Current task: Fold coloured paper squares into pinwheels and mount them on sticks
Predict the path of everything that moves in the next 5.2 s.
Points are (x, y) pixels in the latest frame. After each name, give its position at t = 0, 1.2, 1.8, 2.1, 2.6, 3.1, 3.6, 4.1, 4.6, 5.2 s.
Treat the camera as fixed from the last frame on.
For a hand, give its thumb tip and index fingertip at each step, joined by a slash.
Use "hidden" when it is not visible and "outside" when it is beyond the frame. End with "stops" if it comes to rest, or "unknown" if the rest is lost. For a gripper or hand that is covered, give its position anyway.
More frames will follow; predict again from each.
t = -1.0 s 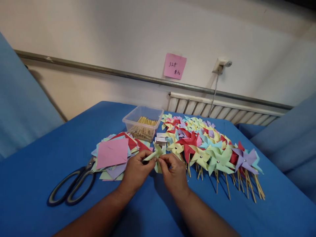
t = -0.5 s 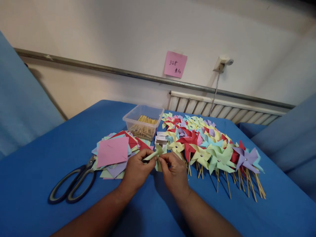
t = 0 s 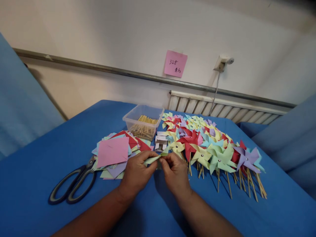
light green paper pinwheel: (157, 158) (159, 159) (158, 160) (158, 161) (158, 161) (160, 159) (159, 159) (160, 159) (168, 153) (152, 155)
left hand: (155, 161)/(159, 157) (157, 161)/(160, 159) (156, 162)/(160, 160) (156, 163)/(161, 162) (157, 163)/(160, 162) (160, 162)/(159, 160) (160, 160)/(158, 160) (159, 160)/(158, 160) (158, 154)/(154, 153) (156, 153)/(156, 155)
right hand: (162, 159)/(161, 162) (161, 158)/(162, 164) (161, 160)/(160, 153) (160, 160)/(161, 161) (162, 159)/(162, 162) (160, 159)/(161, 160) (161, 158)/(160, 161) (159, 161)/(160, 161) (170, 156)/(168, 155) (164, 164)/(156, 157)

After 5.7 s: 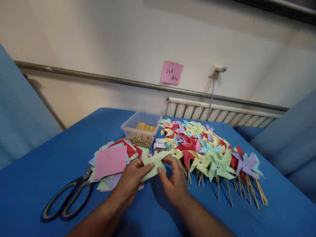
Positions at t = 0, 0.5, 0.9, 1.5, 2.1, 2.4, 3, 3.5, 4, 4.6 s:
light green paper pinwheel: (154, 163) (157, 165) (156, 165) (156, 164) (156, 163) (155, 161) (162, 166) (164, 168) (160, 168) (154, 159)
left hand: (157, 164)/(157, 161) (158, 165)/(158, 169) (158, 167)/(156, 164) (158, 165)/(155, 161) (157, 163)/(156, 161) (157, 164)/(153, 158) (155, 176)/(161, 162) (158, 177)/(163, 163) (154, 173)/(160, 172) (151, 162)/(150, 164)
right hand: (161, 169)/(163, 160) (161, 165)/(161, 168) (159, 167)/(160, 168) (159, 167)/(159, 168) (161, 166)/(160, 168) (161, 165)/(165, 161) (162, 166)/(160, 166) (162, 169)/(160, 162) (157, 168)/(156, 173) (160, 165)/(159, 172)

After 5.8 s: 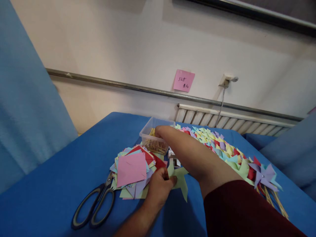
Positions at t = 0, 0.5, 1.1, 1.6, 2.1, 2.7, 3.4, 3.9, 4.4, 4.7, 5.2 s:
light green paper pinwheel: (178, 176) (180, 181) (180, 177) (173, 164) stops
thin wooden stick: hidden hidden (168, 114) (186, 191) (181, 193) (179, 193) (179, 195) (179, 195) (179, 195) (178, 195) (179, 192)
left hand: (177, 177)/(171, 179) (182, 181)/(175, 182) (180, 177)/(177, 176) (177, 166)/(170, 164) (177, 167)/(171, 164) (176, 166)/(171, 164) (176, 167)/(170, 166) stops

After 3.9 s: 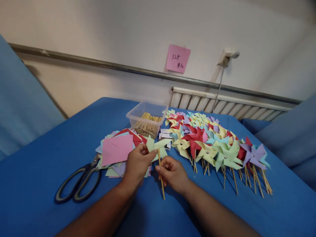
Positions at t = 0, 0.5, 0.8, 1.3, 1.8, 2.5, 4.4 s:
light green paper pinwheel: (158, 147) (158, 148) (158, 147) (158, 146) (158, 146) (167, 149) (181, 134)
thin wooden stick: (161, 175) (161, 175) (161, 175) (162, 172) (163, 172) (167, 174) (182, 160)
left hand: (160, 150)/(155, 148) (160, 150)/(155, 149) (159, 149)/(154, 149) (159, 149)/(155, 149) (161, 150)/(157, 147) (160, 148)/(158, 143) (169, 151)/(159, 135)
right hand: (155, 166)/(161, 169) (154, 168)/(161, 171) (153, 167)/(161, 171) (157, 166)/(161, 173) (158, 164)/(161, 173) (162, 157)/(159, 168) (179, 154)/(183, 157)

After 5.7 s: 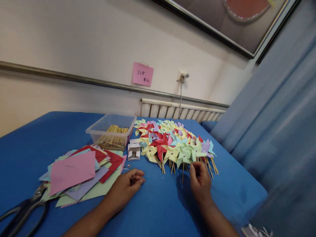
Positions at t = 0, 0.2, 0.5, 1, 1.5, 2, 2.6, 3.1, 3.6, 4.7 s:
pink paper square with slits: (73, 171) (73, 171) (73, 171) (73, 171) (88, 173) (85, 167) (112, 153) (130, 168) (130, 161) (123, 163)
small metal thumbtack: (128, 166) (128, 166) (128, 166) (131, 166) (126, 169) (125, 169) hidden hidden hidden (123, 160)
left hand: (146, 179)/(146, 177) (143, 181)/(144, 182) (127, 164)/(126, 167) (129, 170)/(129, 174) (95, 182)/(94, 160) (91, 163)/(90, 170) (104, 164)/(111, 155) (120, 174)/(131, 168) (118, 160)/(127, 157) (118, 161)/(119, 168)
right hand: (191, 166)/(191, 166) (160, 162)/(160, 164) (134, 156)/(135, 159) (131, 161)/(133, 164) (127, 167)/(129, 169) (125, 171)/(126, 171) (135, 155)/(120, 171) (131, 163)/(128, 162) (137, 156)/(134, 155) (142, 153)/(135, 157)

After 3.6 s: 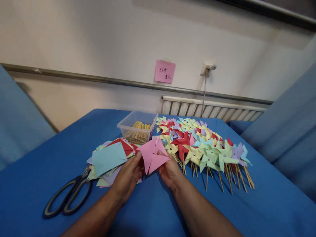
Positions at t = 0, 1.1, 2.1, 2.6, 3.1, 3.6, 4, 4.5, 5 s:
pink paper square with slits: (153, 155) (146, 156) (140, 155) (135, 156) (138, 158) (140, 159) stops
small metal thumbtack: hidden (147, 154) (140, 154) (134, 155) (139, 157) hidden hidden hidden hidden
left hand: (142, 152)/(150, 151) (142, 153)/(143, 159) (140, 154)/(139, 149) (137, 154)/(137, 148) (141, 156)/(142, 149) (148, 161)/(148, 155) (149, 164)/(149, 159) (149, 162)/(149, 159) (145, 159)/(146, 161)
right hand: (158, 150)/(156, 149) (163, 148)/(156, 151) (153, 159)/(154, 150) (148, 171)/(143, 160) (146, 166)/(144, 168) (147, 164)/(149, 168) (147, 164)/(149, 168) (146, 164)/(149, 169) (166, 149)/(160, 152)

